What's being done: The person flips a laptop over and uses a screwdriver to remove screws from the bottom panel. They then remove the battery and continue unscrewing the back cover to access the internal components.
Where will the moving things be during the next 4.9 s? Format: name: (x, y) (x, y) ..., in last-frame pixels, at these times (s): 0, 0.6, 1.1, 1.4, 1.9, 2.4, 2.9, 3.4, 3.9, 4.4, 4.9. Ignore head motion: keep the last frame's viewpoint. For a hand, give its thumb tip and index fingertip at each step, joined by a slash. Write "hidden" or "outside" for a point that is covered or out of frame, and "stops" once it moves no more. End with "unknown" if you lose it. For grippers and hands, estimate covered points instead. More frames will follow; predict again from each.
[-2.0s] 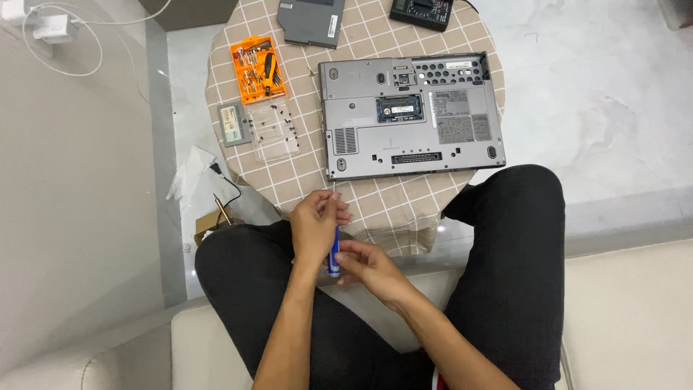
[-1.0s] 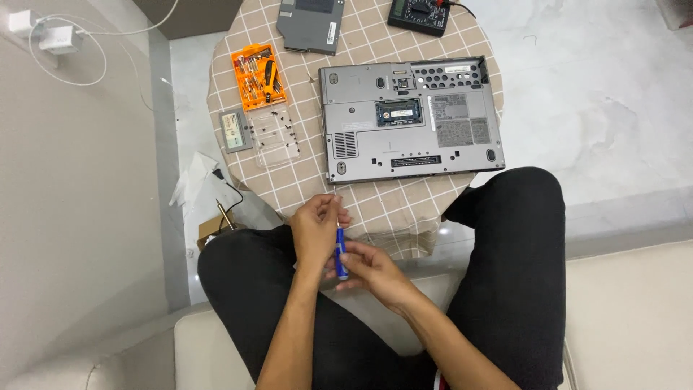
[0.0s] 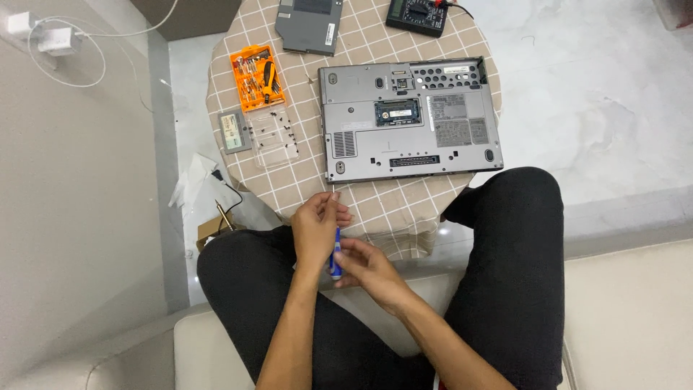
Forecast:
blue-handled screwdriver: (337, 243) (340, 241) (342, 239) (341, 239) (339, 239) (342, 244) (369, 238) (396, 218) (465, 225) (505, 231) (506, 218)
left hand: (334, 196)/(341, 197) (331, 194)/(340, 195) (333, 193)/(342, 193) (332, 192)/(341, 191) (331, 191)/(340, 190) (327, 190)/(338, 189) (276, 150)/(275, 153) (274, 127)/(271, 121) (353, 151)/(355, 153) (507, 100)/(492, 65) (502, 97)/(484, 71)
right hand: (331, 258)/(329, 248) (332, 263)/(332, 250) (335, 258)/(329, 251) (332, 260)/(335, 249) (337, 251)/(332, 251) (338, 257)/(338, 257) (372, 257)/(370, 251) (396, 237)/(394, 234) (469, 238)/(452, 239) (508, 239)/(490, 239) (510, 225)/(491, 226)

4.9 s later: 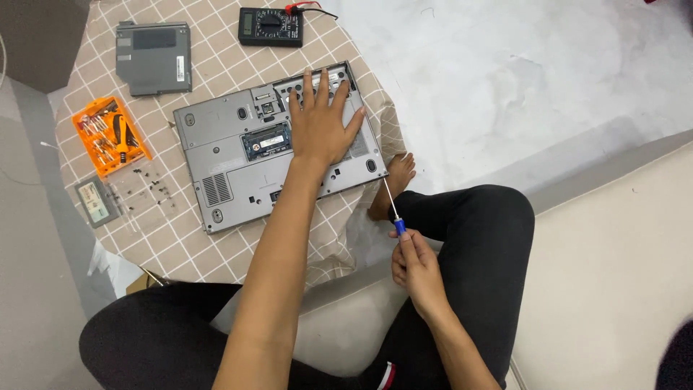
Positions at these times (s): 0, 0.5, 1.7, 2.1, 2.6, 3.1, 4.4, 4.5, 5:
gray laptop: (279, 145) (279, 145) (279, 145) (279, 145) (279, 145) (280, 145) (277, 155) stops
left hand: (363, 107)/(346, 79) (363, 107)/(346, 80) (363, 107)/(347, 80) (363, 107)/(346, 80) (363, 108)/(346, 80) (363, 107)/(346, 80) (359, 113)/(344, 92) stops
right hand: (403, 234)/(389, 237) (401, 233)/(387, 237) (401, 234)/(388, 237) (402, 233)/(388, 237) (401, 233)/(389, 236) (401, 234)/(388, 237) (398, 219)/(404, 220) (399, 217)/(397, 225) (402, 209)/(388, 228)

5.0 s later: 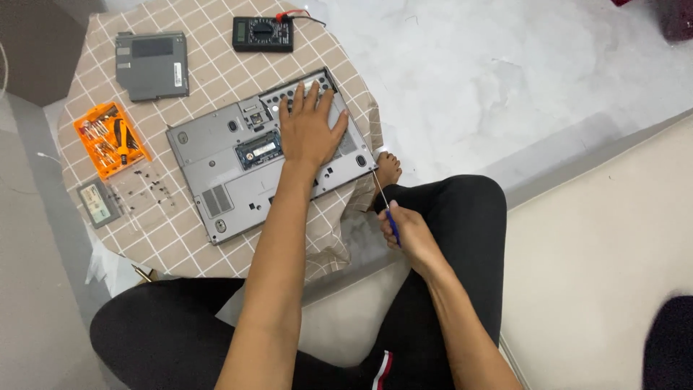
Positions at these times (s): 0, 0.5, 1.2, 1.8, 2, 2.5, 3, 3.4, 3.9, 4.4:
blue-handled screwdriver: (390, 218) (385, 200) (386, 221) (394, 216) stops
left hand: (345, 110)/(330, 92) (345, 110)/(328, 92) (343, 111)/(327, 94) (379, 222)/(365, 219) (412, 240)/(394, 230) (414, 234)/(403, 224) stops
right hand: (391, 200)/(378, 219) (383, 203)/(376, 212) (368, 192)/(370, 196) (367, 192)/(374, 189) stops

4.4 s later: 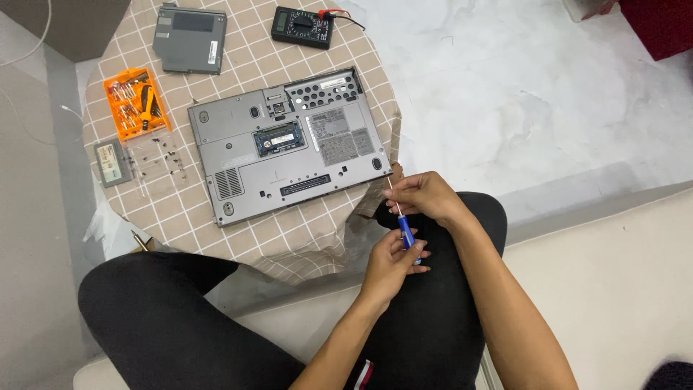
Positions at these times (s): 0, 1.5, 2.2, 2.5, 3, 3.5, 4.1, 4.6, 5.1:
blue-handled screwdriver: (404, 225) (402, 222) (405, 220) (405, 219) (408, 218) (408, 218) (403, 216) (403, 214) (386, 235)
left hand: (421, 245)/(417, 232) (428, 241)/(409, 227) (423, 235)/(409, 228) (423, 234)/(411, 222) (425, 234)/(413, 222) (424, 235)/(414, 219) (424, 229)/(414, 217) (414, 222)/(414, 213) (400, 245)/(400, 237)
right hand: (383, 194)/(387, 195) (388, 187)/(385, 190) (386, 186)/(388, 188) (386, 188)/(391, 187) (386, 189)/(393, 188) (386, 186)/(389, 188) (387, 185)/(388, 184) (387, 181)/(386, 183) (387, 170)/(385, 174)

